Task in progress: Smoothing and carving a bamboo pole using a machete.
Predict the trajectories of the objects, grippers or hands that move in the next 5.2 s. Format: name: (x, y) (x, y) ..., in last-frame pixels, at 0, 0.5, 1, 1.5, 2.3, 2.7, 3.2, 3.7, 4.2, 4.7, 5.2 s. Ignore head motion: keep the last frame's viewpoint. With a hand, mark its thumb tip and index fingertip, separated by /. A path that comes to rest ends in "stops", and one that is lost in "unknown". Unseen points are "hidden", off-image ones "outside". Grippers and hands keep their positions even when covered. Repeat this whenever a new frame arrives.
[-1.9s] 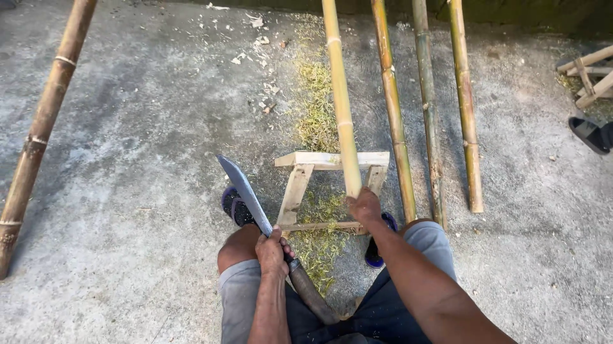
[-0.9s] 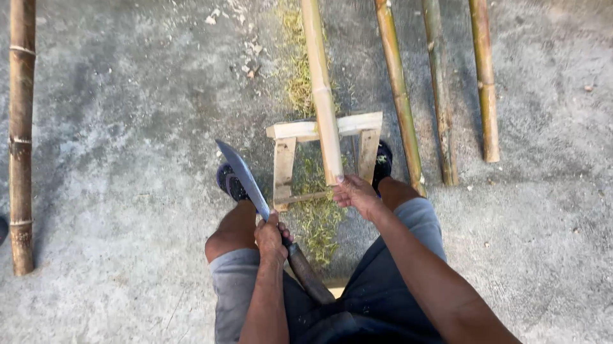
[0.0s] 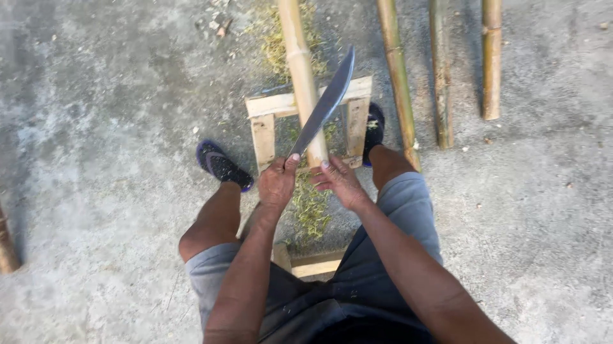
machete with wooden handle: (305, 139) (315, 139) (308, 126) (318, 140) (328, 149) (329, 151) (316, 139) (321, 148) (316, 138) (317, 142) (307, 148)
pale scraped bamboo pole: (301, 67) (301, 66) (307, 94) (309, 105) (310, 106) (308, 107) (306, 115) (306, 112) (306, 109) (306, 113) (309, 116)
left hand: (294, 156)/(288, 168) (304, 152)/(294, 162) (296, 140)/(284, 153) (308, 150)/(291, 162) (318, 156)/(302, 165) (317, 159)/(300, 165) (310, 149)/(294, 163) (314, 155)/(296, 165) (309, 149)/(297, 160) (310, 154)/(295, 160) (300, 156)/(285, 167)
right hand: (324, 163)/(319, 156) (317, 166)/(310, 170) (320, 168)/(314, 172) (320, 167)/(315, 172) (318, 169)/(315, 176) (315, 170)/(312, 172) (316, 171)/(311, 170) (315, 171)/(311, 174) stops

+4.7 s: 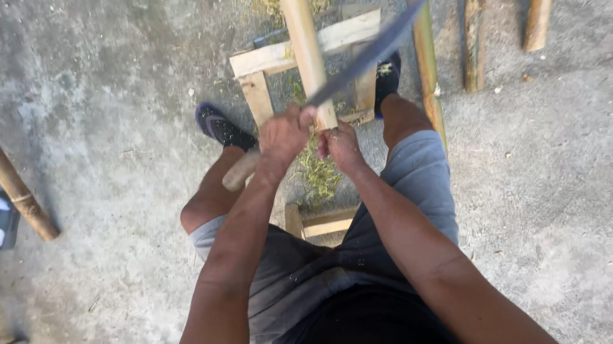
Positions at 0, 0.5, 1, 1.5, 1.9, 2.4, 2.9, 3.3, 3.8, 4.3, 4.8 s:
machete with wooden handle: (323, 95) (311, 103) (311, 111) (316, 92) (323, 100) (330, 116) (330, 115) (321, 100) (321, 101) (328, 109) (339, 121)
left hand: (314, 111)/(299, 117) (303, 114)/(289, 125) (302, 128)/(295, 137) (313, 105)/(297, 110) (316, 112)/(298, 124) (325, 127)/(305, 135) (331, 130)/(312, 130) (316, 113)/(299, 120) (318, 114)/(299, 126) (318, 121)/(304, 128) (328, 132)/(315, 141)

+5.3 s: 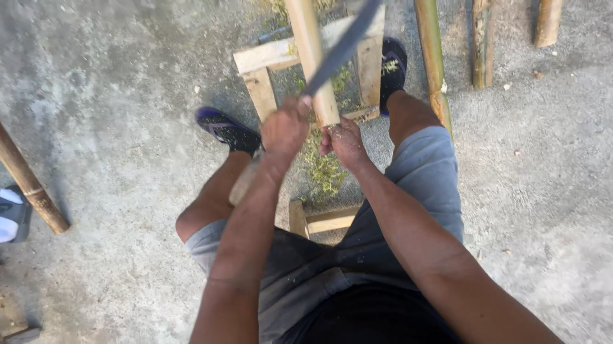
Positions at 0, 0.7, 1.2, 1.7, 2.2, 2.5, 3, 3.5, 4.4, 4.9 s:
machete with wooden handle: (314, 84) (330, 109) (308, 78) (327, 106) (323, 101) (331, 100) (324, 98) (329, 107) (324, 95) (321, 96)
pale scraped bamboo pole: (309, 48) (314, 52) (312, 48) (316, 60) (317, 57) (317, 54) (310, 56) (313, 53) (315, 58) (312, 61)
left hand: (306, 99)/(298, 114) (320, 124)/(309, 134) (302, 95)/(290, 109) (320, 119)/(304, 124) (319, 118)/(306, 130) (325, 114)/(313, 126) (315, 114)/(300, 123) (322, 121)/(308, 131) (316, 109)/(307, 123) (313, 112)/(299, 120)

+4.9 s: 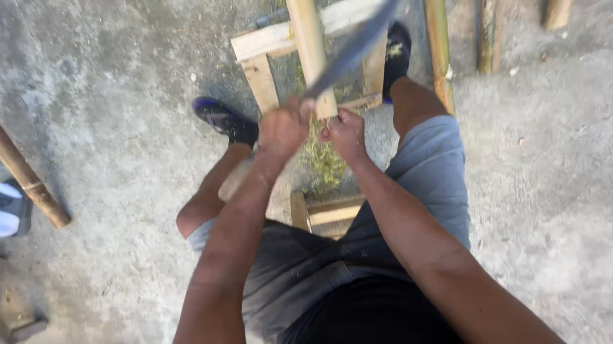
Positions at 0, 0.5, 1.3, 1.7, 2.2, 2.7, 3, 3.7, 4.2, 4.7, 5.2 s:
machete with wooden handle: (321, 85) (208, 100) (196, 150) (204, 149) (234, 135) (257, 122) (312, 106) (319, 102) (327, 96) (320, 85) (330, 106)
pale scraped bamboo pole: (312, 50) (301, 24) (301, 24) (299, 19) (326, 47) (327, 62) (317, 66) (323, 59) (320, 65) (316, 64) (314, 60)
left hand: (313, 102)/(298, 110) (227, 121)/(239, 128) (207, 159)/(224, 170) (216, 156)/(230, 165) (245, 145)/(255, 156) (259, 138)/(270, 150) (305, 121)/(305, 135) (310, 114)/(303, 125) (313, 101)/(298, 112) (315, 100)/(298, 110) (314, 105)/(304, 104)
right hand: (328, 116)/(323, 121) (331, 104)/(331, 110) (332, 122)/(331, 112) (294, 125)/(308, 75) (331, 100)/(322, 83) (338, 103)/(325, 95) (333, 113)/(325, 95) (330, 112)/(327, 112) (325, 114)/(321, 111) (324, 115)/(319, 111) (323, 116)/(317, 116)

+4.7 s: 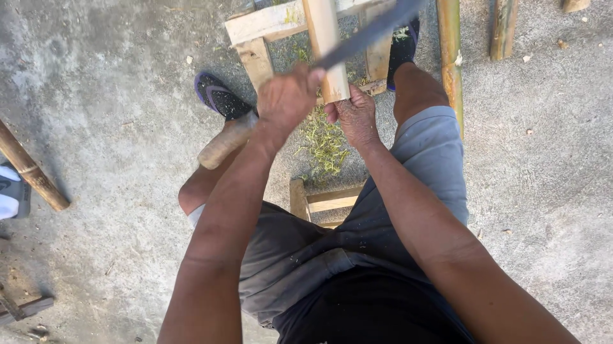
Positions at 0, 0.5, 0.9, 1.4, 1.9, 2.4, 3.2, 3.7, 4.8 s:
machete with wooden handle: (331, 59) (341, 82) (332, 61) (330, 62) (338, 72) (340, 83) (329, 65) (324, 56) (332, 72)
pale scraped bamboo pole: (325, 38) (323, 33) (323, 36) (327, 26) (325, 27) (325, 25) (324, 33) stops
left hand: (325, 75)/(307, 86) (325, 80)/(314, 80) (322, 86)/(306, 99) (324, 75)/(309, 90) (332, 85)/(311, 96) (326, 87)/(307, 98) (324, 80)/(311, 95) (315, 67)/(298, 82) (322, 82)/(302, 92)

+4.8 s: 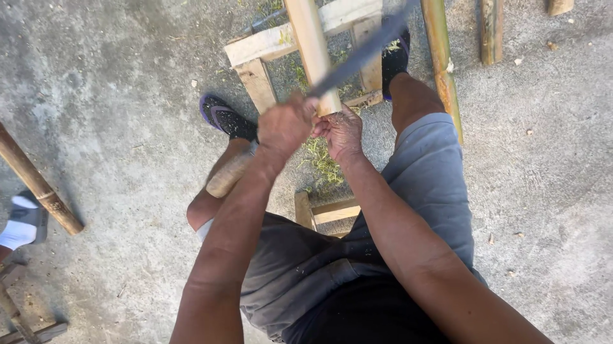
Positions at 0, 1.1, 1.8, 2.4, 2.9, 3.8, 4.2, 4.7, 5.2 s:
machete with wooden handle: (325, 86) (331, 96) (334, 101) (325, 85) (326, 88) (332, 102) (323, 87) (325, 92) (326, 94)
left hand: (315, 97)/(298, 106) (325, 110)/(307, 116) (325, 111)/(307, 112) (322, 112)/(305, 112) (324, 112)/(308, 118) (323, 111)/(309, 121) (318, 100)/(306, 112) (320, 108)/(308, 120) (318, 110)/(313, 122)

